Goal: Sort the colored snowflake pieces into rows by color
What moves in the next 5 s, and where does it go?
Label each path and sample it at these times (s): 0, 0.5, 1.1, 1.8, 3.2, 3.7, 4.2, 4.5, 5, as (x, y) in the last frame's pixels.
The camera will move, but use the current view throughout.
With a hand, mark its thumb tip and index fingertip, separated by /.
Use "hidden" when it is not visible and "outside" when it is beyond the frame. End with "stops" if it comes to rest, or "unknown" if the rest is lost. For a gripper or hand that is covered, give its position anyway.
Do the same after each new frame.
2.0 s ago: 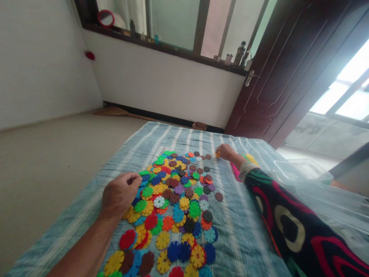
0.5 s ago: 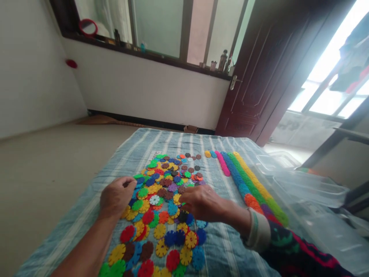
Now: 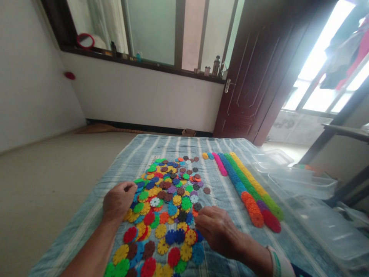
left hand: (134, 186)/(135, 188) (134, 186)/(134, 188) (134, 186)/(134, 188) (185, 205)/(186, 203) (184, 180)/(184, 180) (183, 179)/(185, 177) (183, 180)/(186, 176) (188, 172)/(186, 171) (202, 163)/(204, 164)
right hand: (200, 222)/(203, 235) (198, 228)/(199, 229) stops

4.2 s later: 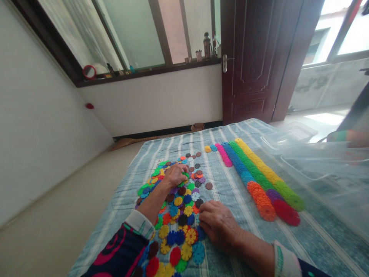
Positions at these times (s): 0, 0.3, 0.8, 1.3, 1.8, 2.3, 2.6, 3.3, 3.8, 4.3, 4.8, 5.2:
green snowflake piece: hidden hidden (205, 156) (207, 156) (201, 144) (201, 147) (201, 149) (201, 149) (201, 149) (201, 149) (201, 149) hidden
green snowflake piece: hidden hidden hidden hidden hidden hidden hidden (190, 187) (192, 187) (198, 154) (201, 150) (202, 149)
left hand: (185, 179)/(188, 175) (187, 170)/(186, 170) (204, 158)/(206, 158) (205, 161)/(206, 161) (200, 150)/(202, 149) unknown
right hand: (201, 222)/(203, 227) (201, 221)/(203, 227) (200, 220)/(202, 225) (199, 220)/(202, 223) (197, 214)/(202, 220) (198, 215)/(201, 220) (200, 218)/(202, 223) stops

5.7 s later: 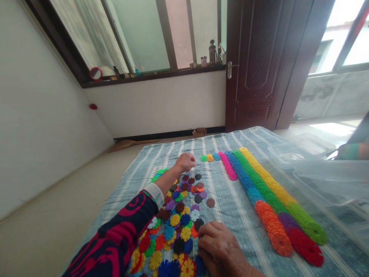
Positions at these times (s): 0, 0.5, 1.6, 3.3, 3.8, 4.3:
left hand: (194, 166)/(195, 164) (204, 161)/(205, 157) (177, 196)/(180, 197) (164, 189)/(167, 189) (162, 170)/(161, 169) (167, 169)/(165, 168)

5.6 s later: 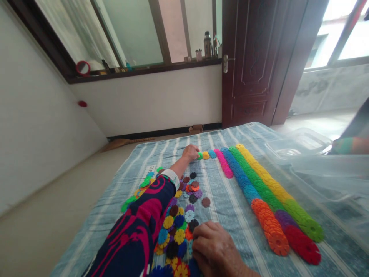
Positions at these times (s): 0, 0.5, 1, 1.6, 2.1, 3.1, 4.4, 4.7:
yellow snowflake piece: hidden hidden hidden hidden hidden (159, 182) (200, 156) (206, 155)
left hand: (198, 158)/(200, 153) (196, 158)/(197, 154) (163, 177)/(166, 178) (160, 187)/(163, 184) (157, 188)/(160, 185) (160, 180)/(161, 180) (197, 157)/(200, 155) (203, 156)/(206, 154)
right hand: (196, 249)/(197, 256) (195, 249)/(196, 258) (197, 251)/(197, 264) (197, 251)/(197, 264) (197, 250)/(197, 263) (197, 252)/(197, 265) (195, 249)/(195, 259) (196, 249)/(195, 258)

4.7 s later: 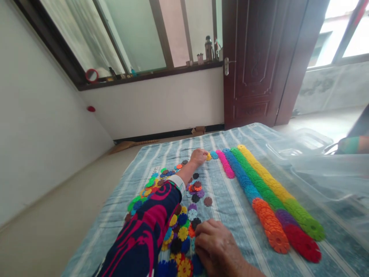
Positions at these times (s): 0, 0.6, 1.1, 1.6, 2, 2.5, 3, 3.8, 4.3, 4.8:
light blue snowflake piece: outside outside outside outside outside outside outside outside outside (201, 264)
light blue snowflake piece: hidden hidden (153, 251) (153, 251) (153, 251) (153, 251) (158, 251) (164, 252) (175, 248) (186, 241)
left hand: (205, 157)/(208, 155) (190, 156)/(194, 154) (146, 187)/(146, 188) (154, 188)/(154, 192) (158, 199)/(159, 202) (149, 211)/(153, 215) (171, 237)/(164, 240) (174, 237)/(172, 240) (179, 238)/(178, 241) (187, 234)/(189, 237)
right hand: (198, 245)/(198, 253) (199, 245)/(200, 257) (199, 249)/(200, 262) (199, 247)/(198, 259) (199, 247)/(198, 258) (200, 251)/(199, 261) (201, 250)/(200, 260) outside outside (198, 266)/(203, 268)

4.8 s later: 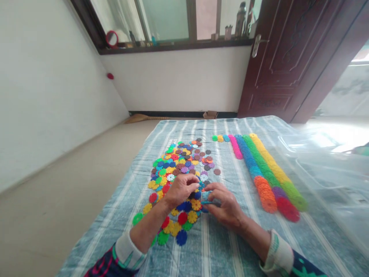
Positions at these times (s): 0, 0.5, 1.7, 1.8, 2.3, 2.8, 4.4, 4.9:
light blue snowflake piece: (208, 203) (210, 189) (226, 146) (228, 135) (224, 137) (229, 136) stops
light blue snowflake piece: (201, 185) (208, 188) (225, 146) (227, 135) (224, 137) (228, 135) stops
left hand: (199, 186)/(199, 188) (207, 190)/(208, 190) (195, 176)/(196, 179) (184, 169)/(186, 170) (151, 162)/(151, 162) (152, 165)/(152, 164) unknown
right hand: (205, 204)/(209, 205) (210, 191)/(212, 192) (228, 148)/(225, 148) (232, 138)/(229, 138) (228, 138)/(225, 140) (230, 137)/(227, 138) (230, 175)/(225, 172) (228, 173)/(222, 171)

